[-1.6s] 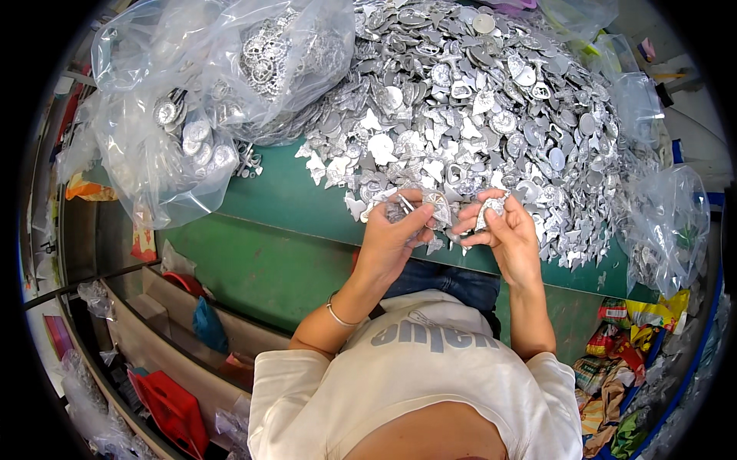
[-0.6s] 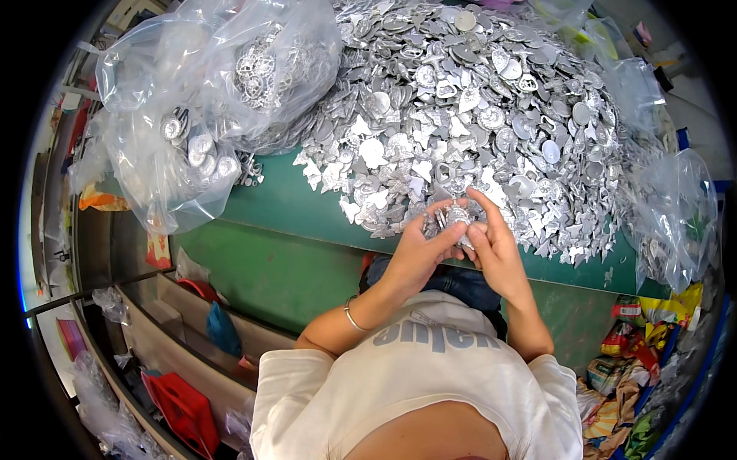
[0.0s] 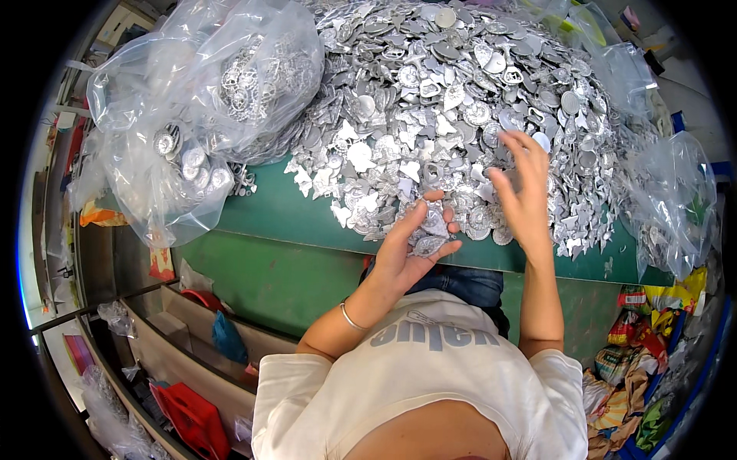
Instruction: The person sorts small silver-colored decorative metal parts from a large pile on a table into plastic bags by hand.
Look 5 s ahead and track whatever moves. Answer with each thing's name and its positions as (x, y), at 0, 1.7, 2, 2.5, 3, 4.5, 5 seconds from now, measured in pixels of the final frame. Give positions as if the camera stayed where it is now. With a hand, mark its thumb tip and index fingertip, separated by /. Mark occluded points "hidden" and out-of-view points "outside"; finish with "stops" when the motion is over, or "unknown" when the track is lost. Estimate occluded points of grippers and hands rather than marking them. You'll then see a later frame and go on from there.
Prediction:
handful of silver leaf-shaped pendants: (430, 230) (432, 236) (440, 241) (463, 234) (463, 233) (455, 205) (469, 144)
clear bag of silver pendants: (670, 207) (643, 176) (672, 197) stops
left hand: (423, 211)/(437, 195) (419, 203)/(428, 209) (428, 204)/(445, 213) (432, 194)/(476, 190) (433, 192)/(478, 185) (459, 176)/(461, 167) (472, 128)/(475, 121)
right hand: (494, 171)/(500, 145) (683, 173)/(681, 167) (717, 247)/(721, 241) (549, 167)/(566, 139) (547, 184)/(569, 156) (530, 203)/(541, 186) outside

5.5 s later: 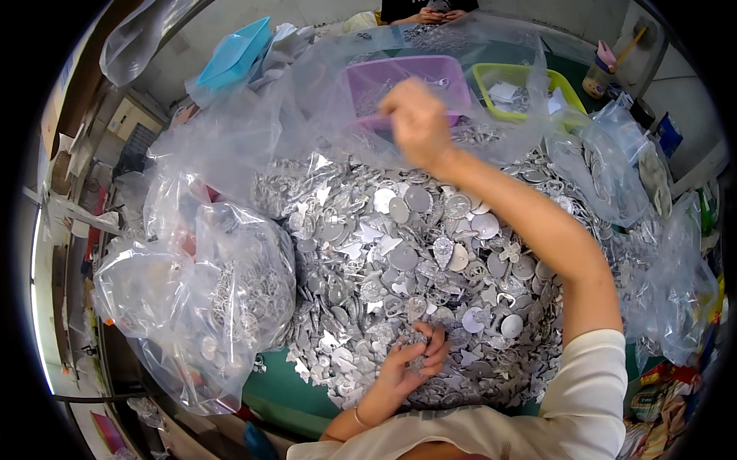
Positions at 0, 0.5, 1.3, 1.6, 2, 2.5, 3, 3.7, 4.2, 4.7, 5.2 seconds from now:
handful of silver leaf-shaped pendants: (413, 350) (413, 340) (414, 349) (419, 360) (436, 427) (427, 454) (429, 442) (423, 449) (429, 436) (429, 431) (430, 430)
silver leaf-shaped pendant: hidden hidden (441, 50) (471, 275) (474, 415) (472, 439) (489, 426) (470, 432) (464, 432) (466, 423) (467, 421)
large, nearly empty clear plastic bag: (432, 98) (443, 87) (425, 93) stops
left hand: (417, 346)/(426, 334) (418, 344)/(426, 333) (418, 340)/(425, 326) (424, 349)/(438, 329) (466, 433)/(463, 422) (443, 449)/(456, 444) (407, 432)/(455, 401) (426, 436)/(448, 428) (456, 441)/(451, 439) (456, 436)/(453, 430) (458, 436)/(454, 429)
right hand: (390, 115)/(383, 116) (424, 91)/(419, 84) (449, 52)/(443, 49) (487, 268)/(478, 263) (491, 413)/(482, 396) (488, 443)/(476, 422) (500, 426)/(492, 414) (483, 432)/(480, 417) (477, 434)/(471, 418) (479, 423)/(471, 408) (480, 418)/(470, 406)

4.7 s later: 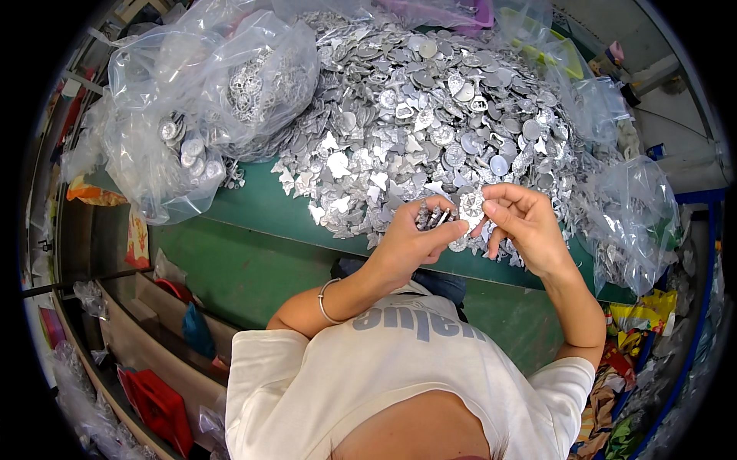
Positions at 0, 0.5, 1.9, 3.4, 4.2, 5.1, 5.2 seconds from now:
handful of silver leaf-shaped pendants: (432, 217) (434, 214) (405, 208) (400, 163) (447, 192) (485, 241) (497, 236)
large, nearly empty clear plastic bag: (457, 14) (457, 14) outside outside (522, 22) stops
left hand: (460, 225)/(455, 221) (463, 222)/(457, 217) (420, 179)/(418, 188) (405, 149)/(411, 157) (466, 188)/(466, 188) (479, 230)/(487, 216) (496, 251)/(496, 219)
right hand: (486, 204)/(474, 197) (486, 199)/(473, 194) outside outside (518, 226)/(521, 215) (484, 247)/(500, 221) (492, 242)/(503, 219)

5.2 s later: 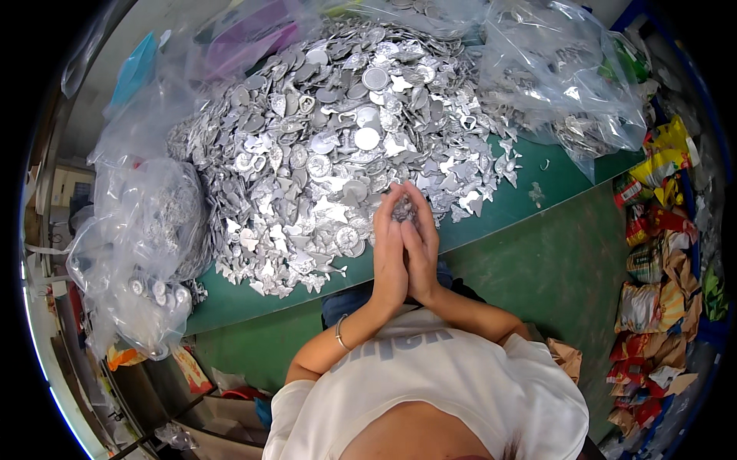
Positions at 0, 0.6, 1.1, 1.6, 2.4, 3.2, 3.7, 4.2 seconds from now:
handful of silver leaf-shaped pendants: (403, 210) (527, 191) (537, 179) (505, 177) (521, 169) (517, 179) (534, 194) (538, 198)
silver leaf-shaped pendant: hidden hidden hidden (485, 159) (486, 151) (494, 170) (502, 188) (509, 195)
left hand: (407, 227)/(394, 193) (450, 190)/(459, 171) (479, 166)/(486, 151) (482, 164)/(480, 146) (481, 137)/(482, 132) (494, 172)/(491, 161) (494, 179)/(493, 169) (501, 185)/(502, 172)
right hand: (397, 222)/(403, 188) (525, 175)/(522, 161) (520, 179)/(522, 169) (502, 189)/(501, 170) (524, 143)/(514, 145) (503, 164)/(505, 158) (522, 175)/(510, 168) (522, 186)/(511, 175)

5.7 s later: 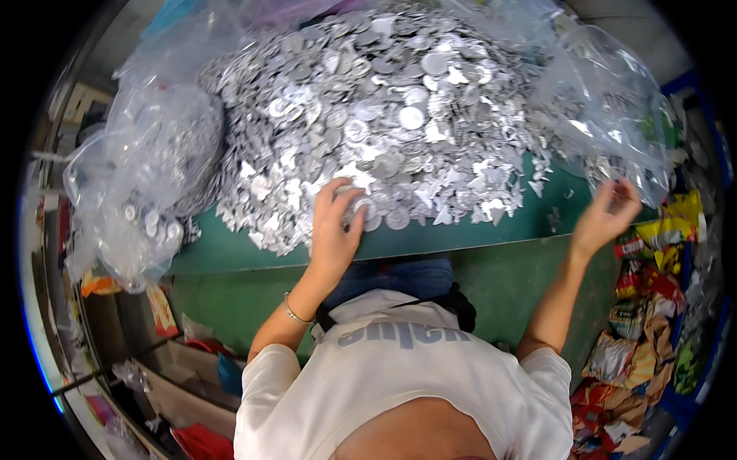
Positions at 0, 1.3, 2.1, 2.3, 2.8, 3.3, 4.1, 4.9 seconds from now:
few small silver charms: hidden hidden hidden (438, 184) (411, 214) (434, 198) (410, 160) (435, 150)
left hand: (362, 210)/(360, 191) (301, 197)/(290, 179) (357, 213)/(351, 197) (354, 209)/(348, 199) (365, 185)/(357, 163) (366, 176)/(359, 151) (355, 162)/(350, 146) (375, 171)/(369, 156)
right hand: (604, 181)/(615, 178) (407, 215)/(402, 186) (404, 189)/(412, 175) (417, 184)/(424, 178) (409, 218)/(401, 196) (429, 194)/(424, 189) (404, 150)/(400, 141) (428, 133)/(421, 129)

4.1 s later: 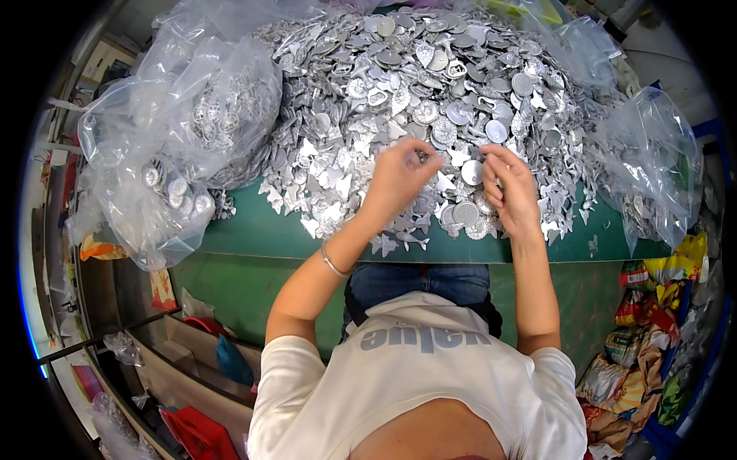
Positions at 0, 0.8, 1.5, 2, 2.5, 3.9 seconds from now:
few small silver charms: (493, 172) (517, 167) hidden hidden hidden (510, 178)
left hand: (434, 162)/(429, 145) (446, 175)/(444, 158) (444, 172)/(429, 161) (398, 159)/(407, 153) (411, 165)/(411, 151) (408, 167)/(406, 158)
right hand: (489, 161)/(485, 151) (514, 150)/(505, 144) (454, 161)/(472, 152) (469, 162)/(471, 156) (454, 161)/(468, 158) (506, 149)/(499, 147)

